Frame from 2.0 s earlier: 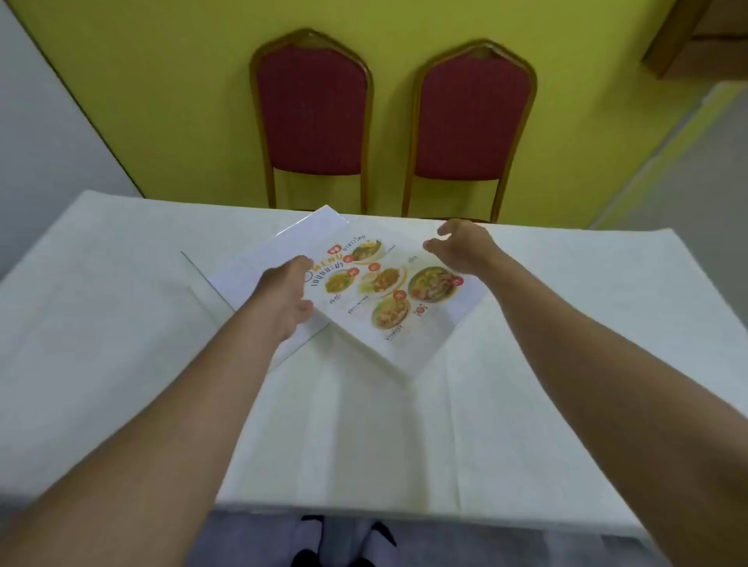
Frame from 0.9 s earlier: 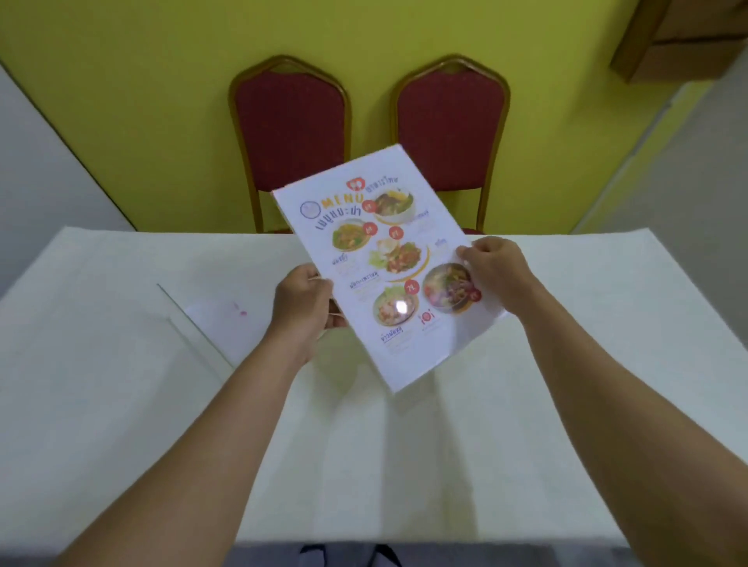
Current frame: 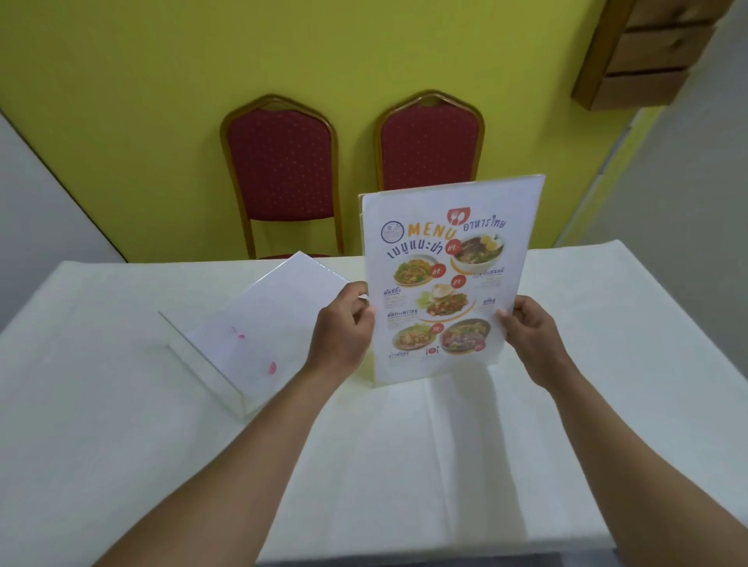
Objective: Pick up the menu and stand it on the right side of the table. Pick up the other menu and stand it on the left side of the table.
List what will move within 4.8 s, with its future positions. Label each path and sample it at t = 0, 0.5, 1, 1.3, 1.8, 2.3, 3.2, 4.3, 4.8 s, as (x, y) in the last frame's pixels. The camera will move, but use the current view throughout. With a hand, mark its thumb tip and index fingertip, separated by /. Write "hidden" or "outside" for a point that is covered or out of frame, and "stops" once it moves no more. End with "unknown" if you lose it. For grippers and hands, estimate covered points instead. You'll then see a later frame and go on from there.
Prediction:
Chinese food menu in acrylic stand: (267, 327) (267, 327) (246, 330) (230, 338) (227, 337) (189, 326) (109, 254) (206, 301) (206, 306)
left hand: (369, 309)/(376, 298) (325, 370)/(296, 342) (251, 416)/(233, 391) (229, 418)/(214, 390) (225, 417)/(206, 386) (175, 422)/(187, 402) (35, 331)/(58, 335) (163, 347)/(171, 345) (164, 360)/(166, 340)
right hand: (499, 312)/(495, 310) (426, 411)/(422, 392) (288, 351)/(308, 320) (301, 332)/(326, 318) (307, 302)/(327, 313) (283, 272)/(284, 285) (219, 251)/(236, 242) (297, 302)/(294, 302) (295, 330)/(322, 313)

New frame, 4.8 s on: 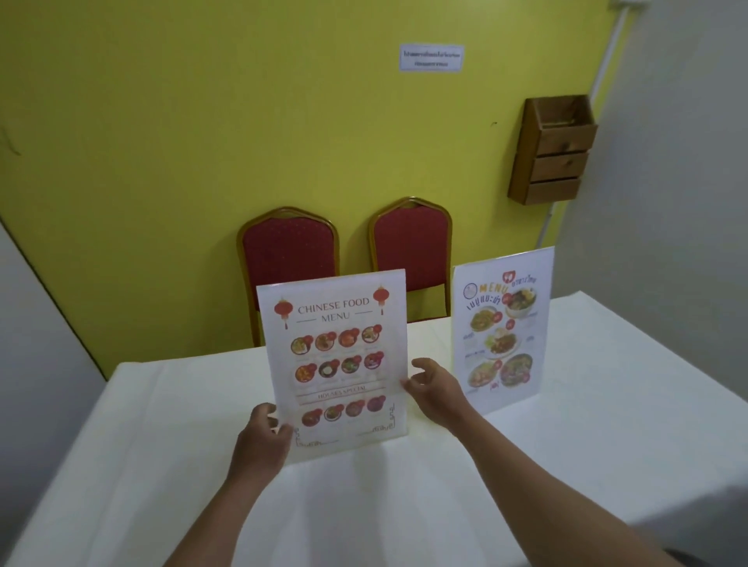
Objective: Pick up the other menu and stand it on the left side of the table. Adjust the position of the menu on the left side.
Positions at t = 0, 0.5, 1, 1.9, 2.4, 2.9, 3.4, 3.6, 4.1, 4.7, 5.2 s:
Chinese food menu in acrylic stand: (339, 365) (342, 367) (342, 367) (343, 364) (293, 348) (181, 315) (164, 307) (167, 310) (168, 314) (165, 315) (179, 329)
left hand: (288, 425)/(278, 410) (276, 508)/(284, 519) (263, 476)/(259, 473) (277, 405)/(289, 409) (218, 398)/(228, 404) (108, 354)/(120, 356) (95, 338)/(110, 339) (100, 340)/(114, 341) (104, 340)/(116, 343) (99, 356)/(102, 362) (170, 410)/(175, 418)
right hand: (403, 378)/(413, 364) (434, 478)/(441, 481) (434, 439)/(434, 435) (404, 372)/(398, 375) (359, 356)/(353, 359) (248, 328)/(244, 331) (225, 317)/(221, 321) (226, 320)/(224, 324) (227, 321)/(224, 326) (224, 329)/(233, 322) (309, 399)/(307, 402)

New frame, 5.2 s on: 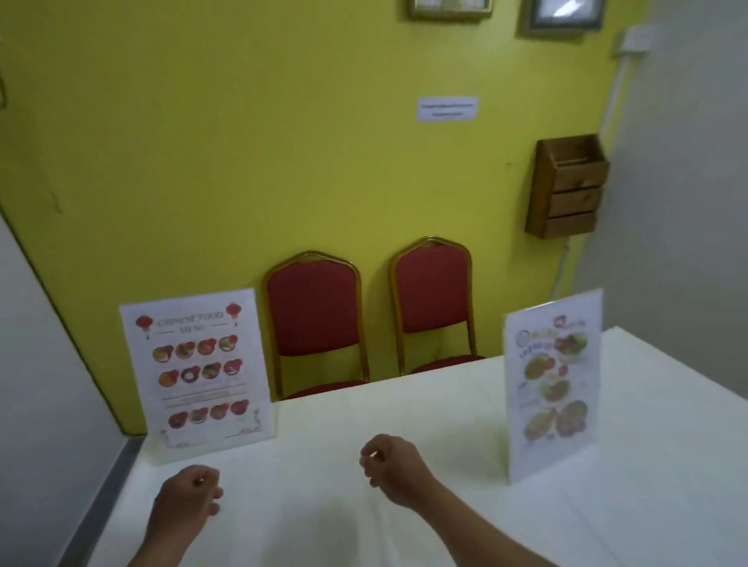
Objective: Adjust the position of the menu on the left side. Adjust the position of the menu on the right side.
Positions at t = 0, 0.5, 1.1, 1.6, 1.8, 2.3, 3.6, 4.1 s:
Thai food menu in acrylic stand: (555, 380) (555, 380) (555, 380) (544, 378) (550, 370) (623, 331) (614, 305) (615, 306)
left hand: (216, 478)/(222, 486) (383, 480)/(393, 491) (514, 430)/(490, 423) (518, 414)/(525, 409) (521, 399)/(525, 395) (591, 348)/(585, 338) (598, 318)/(587, 311) (596, 322)/(586, 314)
right hand: (363, 462)/(363, 467) (552, 498)/(551, 505) (613, 416)/(611, 408) (596, 379)/(585, 376) (604, 374)/(596, 375) (671, 342)/(664, 340) (646, 311)/(641, 310) (649, 311)/(641, 310)

